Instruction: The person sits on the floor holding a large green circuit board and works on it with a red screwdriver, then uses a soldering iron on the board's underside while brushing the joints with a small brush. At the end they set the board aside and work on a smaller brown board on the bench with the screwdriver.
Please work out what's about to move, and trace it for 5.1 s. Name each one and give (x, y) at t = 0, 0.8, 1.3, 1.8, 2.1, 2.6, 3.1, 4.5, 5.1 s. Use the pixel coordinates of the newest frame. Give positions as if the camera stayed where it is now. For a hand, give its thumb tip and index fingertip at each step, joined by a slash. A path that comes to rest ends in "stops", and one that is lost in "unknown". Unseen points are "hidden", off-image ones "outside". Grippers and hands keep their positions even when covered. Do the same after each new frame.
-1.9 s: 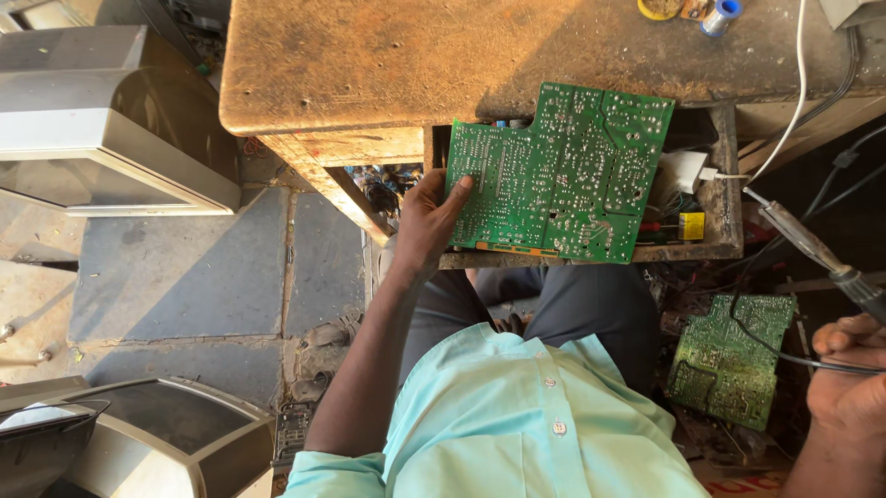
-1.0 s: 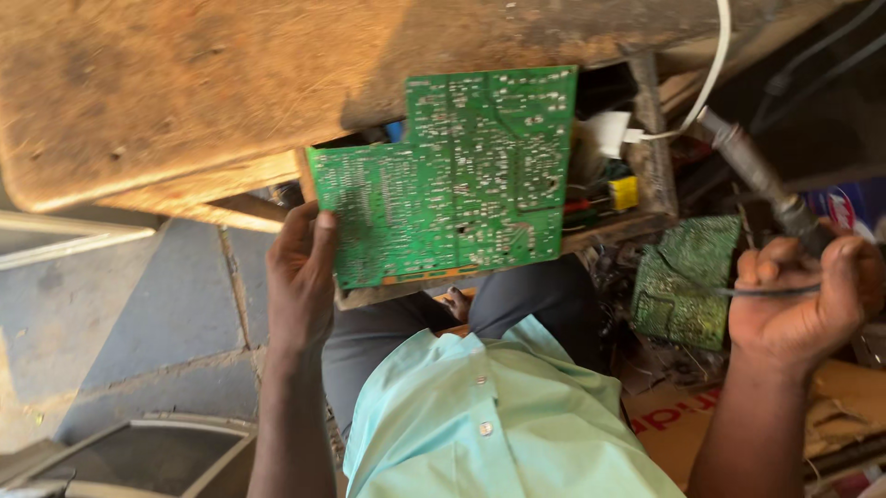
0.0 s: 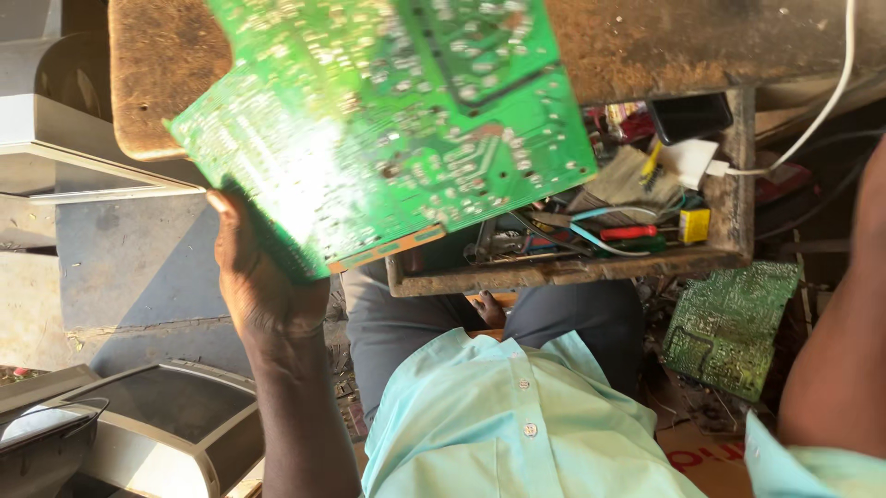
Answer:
large green circuit board: (381, 118) (209, 145) (212, 147) (282, 200) (288, 181) (252, 171) (317, 178) (534, 184) (533, 186)
yellow toothbrush: (651, 162) (651, 162) (651, 162) (651, 162) (651, 162) (651, 162) (654, 155) (671, 248) (657, 260)
left hand: (209, 200)/(250, 146) (111, 271)/(141, 219) (126, 256)/(149, 198) (160, 264)/(210, 214) (179, 257)/(215, 211) (181, 263)/(208, 211) (207, 252)/(236, 209) (414, 215)/(422, 206) (414, 228)/(403, 209)
right hand: (852, 63)/(856, 58) (703, 201)/(721, 180) (713, 225)/(726, 205) (656, 215)/(668, 195) (669, 216)/(693, 191) (719, 230)/(738, 206) (660, 186)/(650, 160) (615, 241)/(654, 202) (598, 251)/(631, 214)

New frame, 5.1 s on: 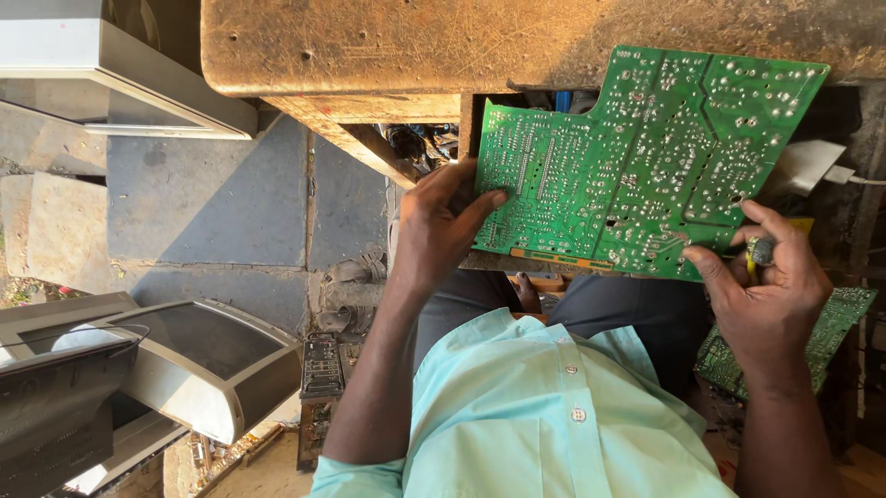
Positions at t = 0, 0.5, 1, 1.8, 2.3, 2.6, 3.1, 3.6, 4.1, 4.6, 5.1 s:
large green circuit board: (637, 169) (632, 167) (634, 169) (615, 168) stops
soldering iron: outside outside outside outside outside outside outside (775, 234) (636, 303) (630, 297) (629, 297)
yellow toothbrush: (753, 266) (742, 269) (750, 272) (676, 334) (665, 328) (535, 244) (384, 241) (417, 226) (446, 242) stops
left hand: (503, 198)/(491, 177) (493, 198)/(480, 176) (494, 200)/(474, 172) (673, 352)/(682, 325) (672, 320)/(695, 340) (555, 267)/(580, 244) (401, 254)/(411, 229) (453, 239)/(439, 210) (467, 246)/(462, 222) stops
right hand: (693, 248)/(742, 212) (681, 250)/(734, 212) (679, 251)/(735, 211) (754, 315)/(745, 276) (734, 275)/(739, 262) outside unknown

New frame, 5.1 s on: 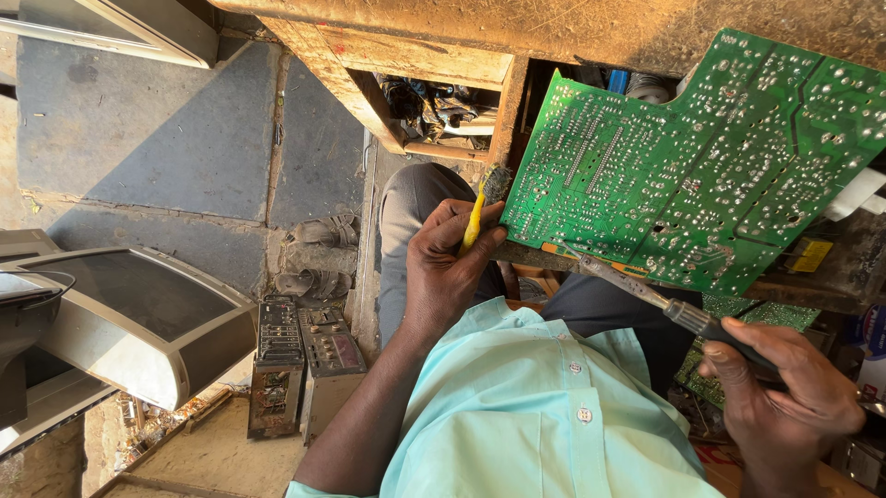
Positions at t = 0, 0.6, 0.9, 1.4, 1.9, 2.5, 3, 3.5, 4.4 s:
soldering iron: (684, 315) (689, 307) (694, 304) (682, 316) (690, 303) (678, 316) (678, 320) outside outside
yellow toothbrush: (475, 224) (478, 226) (478, 225) (478, 225) (478, 226) (477, 225) (473, 226) (453, 227) (454, 232)
right hand: (711, 343)/(732, 322) (714, 330)/(737, 303) (720, 331)/(737, 299) (706, 351)/(725, 312) (717, 326)/(725, 296) (691, 341)/(712, 318) (695, 347)/(719, 318) outside outside

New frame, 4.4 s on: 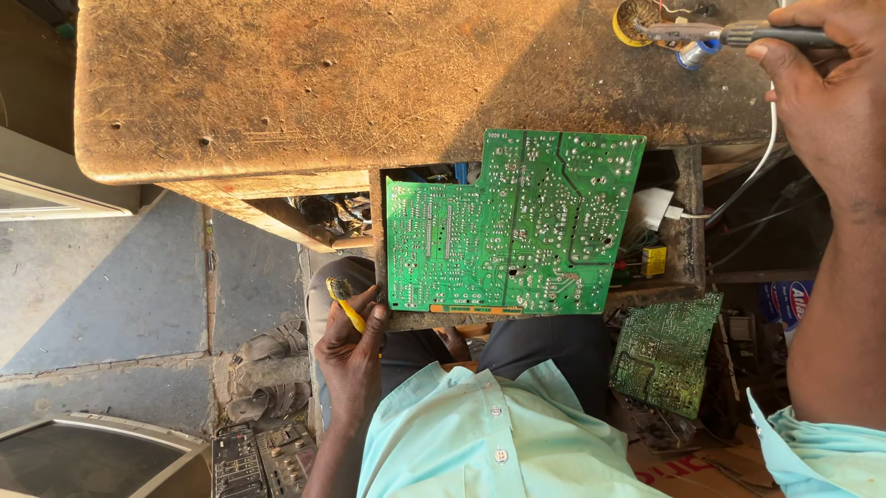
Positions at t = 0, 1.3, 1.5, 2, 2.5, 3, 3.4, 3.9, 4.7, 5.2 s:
soldering iron: (741, 33) (745, 87) (733, 89) (728, 60) (829, 66) (604, 334) (564, 330) (562, 333) (537, 349) (537, 351)
right hand: (767, 51)/(772, 28) (771, 104)/(787, 68) (760, 108)/(777, 68) (755, 84)/(759, 52) (833, 87)/(837, 59) (630, 339)/(623, 327) (593, 335)/(589, 323) (587, 338)/(586, 330) (557, 371)/(567, 343) (553, 369)/(562, 344)

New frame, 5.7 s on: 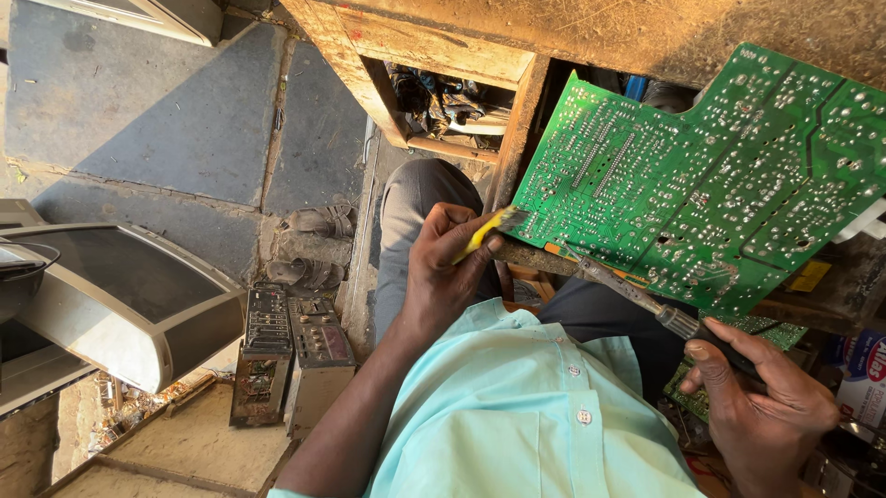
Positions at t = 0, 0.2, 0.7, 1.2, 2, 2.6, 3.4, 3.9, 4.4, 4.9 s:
large green circuit board: (696, 177) (696, 177) (696, 177) (696, 177) (696, 177) (717, 195) (701, 177) (714, 185) (710, 179) (710, 179)
soldering iron: (678, 322) (674, 322) (667, 321) (737, 336) (809, 399) outside (852, 247) outside (698, 343) (677, 326)
yellow toothbrush: (482, 235) (486, 219) (539, 241) (541, 266) (487, 210) (522, 141) (502, 160) (493, 174) (487, 194) (501, 195)
left hand: (498, 244)/(497, 211) (484, 253)/(474, 200) (520, 297)/(527, 236) (491, 318)/(526, 257) (510, 256)/(497, 195) (536, 188)/(524, 135) (532, 203)/(515, 176) (522, 214)/(504, 185) (508, 230)/(502, 186) (514, 237)/(518, 197)
right hand: (697, 341)/(711, 316) (693, 343)/(709, 320) (686, 342)/(696, 319) (755, 360)/(745, 349) outside/(871, 406) (772, 286)/(833, 291) (761, 256)/(807, 273) (836, 305)/(847, 311) (706, 362)/(731, 349) (690, 348)/(711, 333)

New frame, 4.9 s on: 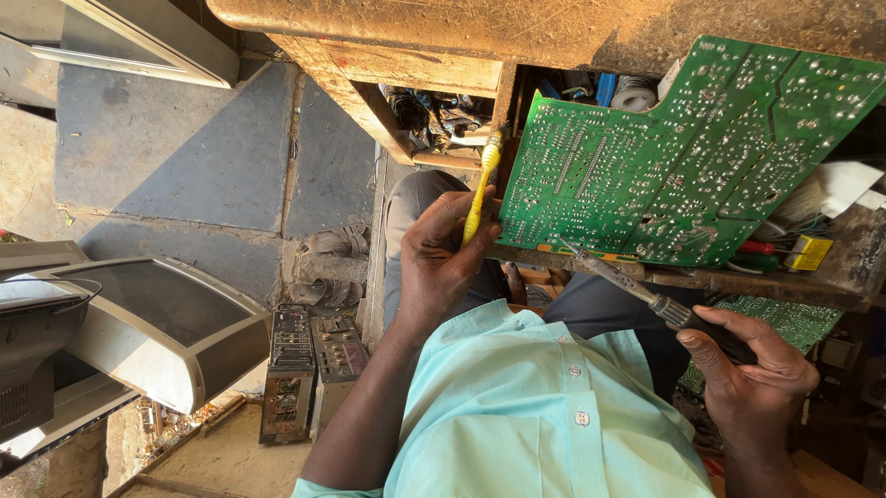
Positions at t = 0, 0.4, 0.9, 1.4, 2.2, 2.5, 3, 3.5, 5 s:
soldering iron: (670, 310) (669, 309) (671, 312) (657, 325) (661, 317) (659, 317) (658, 316) (658, 308) (753, 339)
yellow toothbrush: (480, 194) (493, 199) (495, 199) (494, 199) (494, 198) (493, 198) (492, 198) (497, 207) (544, 251)
left hand: (496, 232)/(496, 194) (500, 231)/(503, 200) (501, 230)/(503, 201) (501, 230)/(503, 202) (501, 229)/(503, 201) (502, 229)/(502, 200) (501, 229)/(500, 202) (505, 235)/(495, 194) (495, 309)/(525, 252)
right hand: (684, 330)/(704, 314) (680, 329)/(705, 314) (680, 331)/(709, 316) (660, 346)/(693, 334) (668, 340)/(692, 317) (660, 333)/(689, 323) (663, 335)/(688, 318) (664, 326)/(686, 302) (763, 362)/(777, 352)

